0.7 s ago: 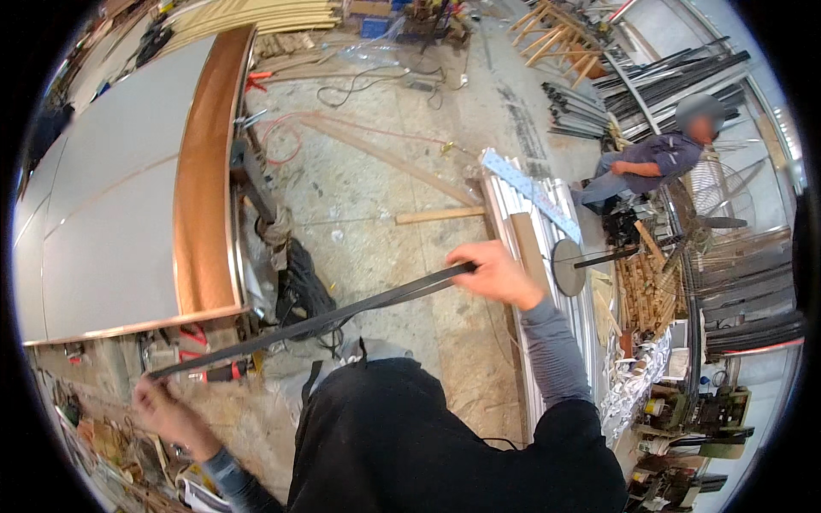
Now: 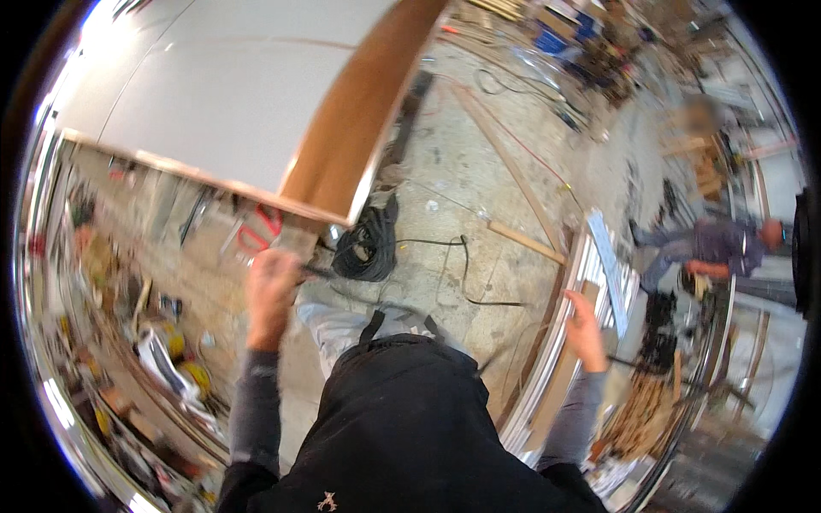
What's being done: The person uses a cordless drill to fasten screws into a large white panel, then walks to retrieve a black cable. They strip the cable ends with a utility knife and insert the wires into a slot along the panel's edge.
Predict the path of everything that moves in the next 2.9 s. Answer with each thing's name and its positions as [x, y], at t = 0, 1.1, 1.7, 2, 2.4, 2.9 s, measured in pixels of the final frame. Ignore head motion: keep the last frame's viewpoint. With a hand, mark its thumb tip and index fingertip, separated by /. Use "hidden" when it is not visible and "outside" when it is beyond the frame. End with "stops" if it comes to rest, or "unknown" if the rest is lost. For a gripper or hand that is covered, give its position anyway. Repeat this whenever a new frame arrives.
long black rubber cable strip: [408, 312] [348, 271] [381, 233] stops
left hand: [292, 261]/[294, 260] [348, 230]/[348, 226] stops
right hand: [567, 321]/[567, 294] [392, 216]/[393, 211] [404, 217]/[406, 215] stops

